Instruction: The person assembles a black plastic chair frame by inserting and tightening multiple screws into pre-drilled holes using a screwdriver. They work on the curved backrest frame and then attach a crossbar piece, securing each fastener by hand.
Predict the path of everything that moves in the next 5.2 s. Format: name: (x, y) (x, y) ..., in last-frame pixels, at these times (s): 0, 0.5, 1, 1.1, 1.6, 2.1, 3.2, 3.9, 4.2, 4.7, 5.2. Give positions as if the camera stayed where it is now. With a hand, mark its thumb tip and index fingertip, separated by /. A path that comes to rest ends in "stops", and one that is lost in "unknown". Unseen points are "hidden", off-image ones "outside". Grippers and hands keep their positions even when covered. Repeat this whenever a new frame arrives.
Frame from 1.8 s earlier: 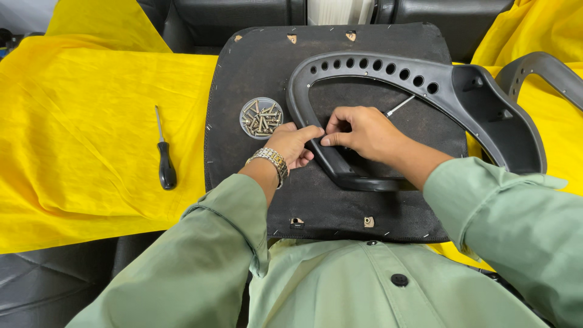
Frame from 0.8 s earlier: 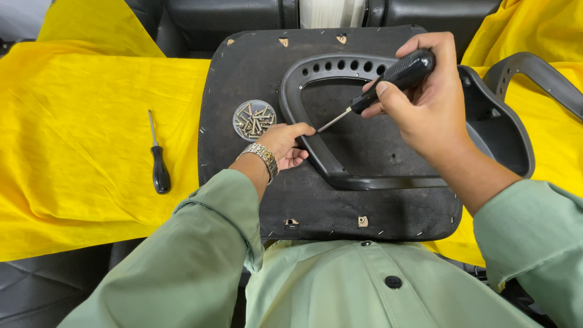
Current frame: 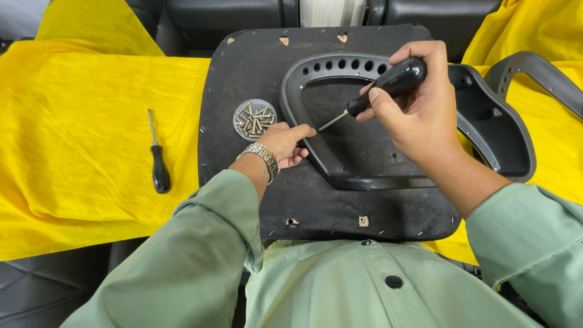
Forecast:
black plastic armrest frame with holes: (375, 67) (363, 65) (349, 64) (345, 64) (356, 65) (347, 65) (353, 64) (349, 65) (348, 65) (362, 65) (361, 65)
large black-handled screwdriver: (373, 97) (360, 102) (358, 101) (355, 106) (358, 103) (355, 98) (361, 104) (360, 106) (356, 105) (359, 108) (361, 109)
right hand: (374, 90)/(399, 60) (355, 97)/(388, 61) (365, 94)/(367, 69) (358, 92)/(364, 68) (368, 97)/(374, 72) (362, 106)/(358, 69) (376, 112)/(366, 84) (373, 102)/(359, 75) (367, 92)/(365, 67) (368, 104)/(383, 76) (371, 101)/(381, 68)

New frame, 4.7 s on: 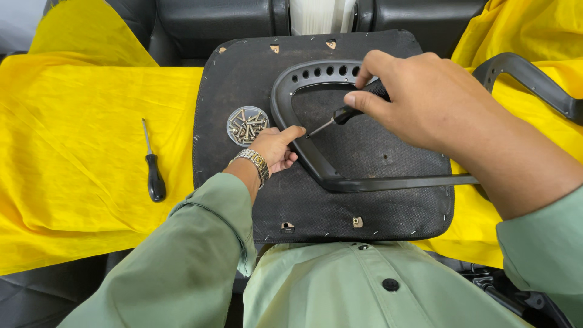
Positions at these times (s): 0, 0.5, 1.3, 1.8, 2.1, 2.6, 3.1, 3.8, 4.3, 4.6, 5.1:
black plastic armrest frame with holes: (349, 70) (348, 70) (345, 70) (334, 70) (336, 70) (341, 69) (337, 69) (335, 70) (334, 70) (340, 70) (389, 80)
large black-handled screwdriver: (346, 112) (348, 113) (354, 124) (350, 116) (344, 115) (344, 113) (348, 109) (340, 110) (339, 111) (347, 112) (356, 128)
right hand: (354, 107)/(367, 80) (357, 104)/(365, 73) (355, 132)/(339, 99) (349, 123)/(340, 85) (349, 103)/(351, 79) (346, 93)/(360, 83) (357, 116)/(357, 92) (350, 110)/(352, 96) (342, 116)/(347, 101) (350, 114)/(344, 90) (371, 154)/(359, 125)

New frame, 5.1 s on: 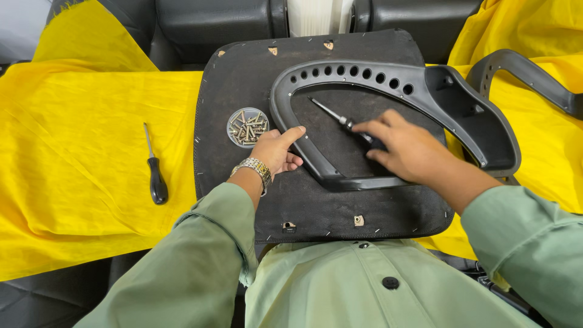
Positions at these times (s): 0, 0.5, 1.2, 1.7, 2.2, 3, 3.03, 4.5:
large black-handled screwdriver: (354, 128) (360, 95) stops
small metal screw: hidden hidden hidden hidden hidden (250, 130) (250, 131) (317, 155)
left hand: (303, 127)/(296, 141) (305, 131)/(298, 143) (289, 130)/(296, 134) (289, 140)/(291, 134) (255, 126)/(251, 118) (248, 137)/(247, 135) (249, 135)/(247, 134) (315, 144)/(315, 148)
right hand: (370, 153)/(358, 124) (354, 164)/(342, 133) (333, 177)/(341, 158) (329, 172)/(333, 151) (325, 177)/(334, 157) (317, 142)/(314, 130) (316, 143)/(313, 131) (330, 143)/(321, 143)

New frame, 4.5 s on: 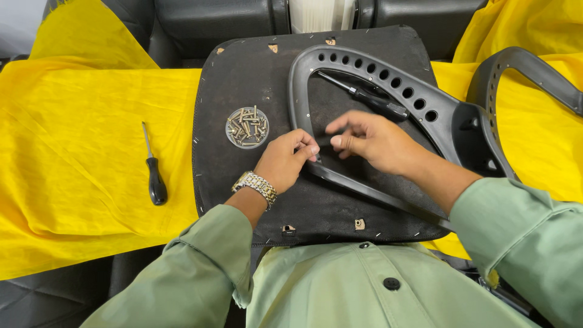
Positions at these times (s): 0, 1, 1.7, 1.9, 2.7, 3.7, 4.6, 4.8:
black plastic armrest frame with holes: (401, 87) (389, 80) (392, 78) (392, 79) (391, 78) (391, 79) (383, 71) (384, 70)
large black-handled screwdriver: (363, 97) (363, 97) (363, 97) (363, 97) (363, 97) (364, 99) (373, 113) (370, 126)
left hand: (317, 146)/(316, 150) (310, 141)/(290, 138) (310, 140)/(304, 138) (315, 146)/(304, 140) (317, 149)/(306, 140) (318, 158)/(299, 130) (315, 152)/(299, 124) (315, 150)/(300, 125)
right hand: (331, 145)/(323, 145) (326, 153)/(325, 155) (321, 155)/(320, 158) (325, 156)/(324, 160) (324, 160)/(327, 160) (378, 116)/(380, 99) (377, 125)/(388, 98) (381, 120)/(389, 106)

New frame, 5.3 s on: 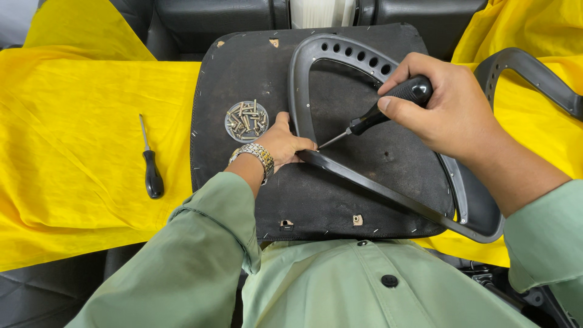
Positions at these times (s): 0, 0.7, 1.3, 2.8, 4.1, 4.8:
black plastic armrest frame with holes: (384, 67) (380, 65) (374, 58) (369, 53) (390, 66) (380, 59)
large black-handled screwdriver: (373, 116) (365, 122) (358, 121) (353, 113) (360, 126) (362, 134)
right hand: (384, 106)/(391, 97) (374, 114)/(382, 102) (357, 131)/(364, 102) (338, 123)/(352, 93) (357, 136)/(383, 103) (375, 152)/(359, 118)

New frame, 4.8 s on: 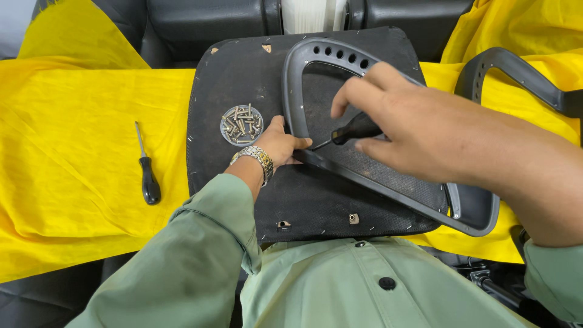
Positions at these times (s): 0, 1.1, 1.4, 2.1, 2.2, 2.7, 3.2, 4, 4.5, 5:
black plastic armrest frame with holes: (369, 60) (392, 84) (389, 79) (392, 84) stops
large black-handled screwdriver: (352, 130) (346, 143) (346, 141) (335, 142) (336, 146) (341, 138) stops
right hand: (366, 148)/(349, 116) (342, 150)/(348, 126) (356, 160)/(350, 139) (336, 145)/(351, 129) (344, 145)/(362, 135) (326, 153)/(333, 134) (341, 153)/(338, 130) (335, 148)/(352, 129) (343, 147)/(352, 126) (342, 154)/(344, 128)

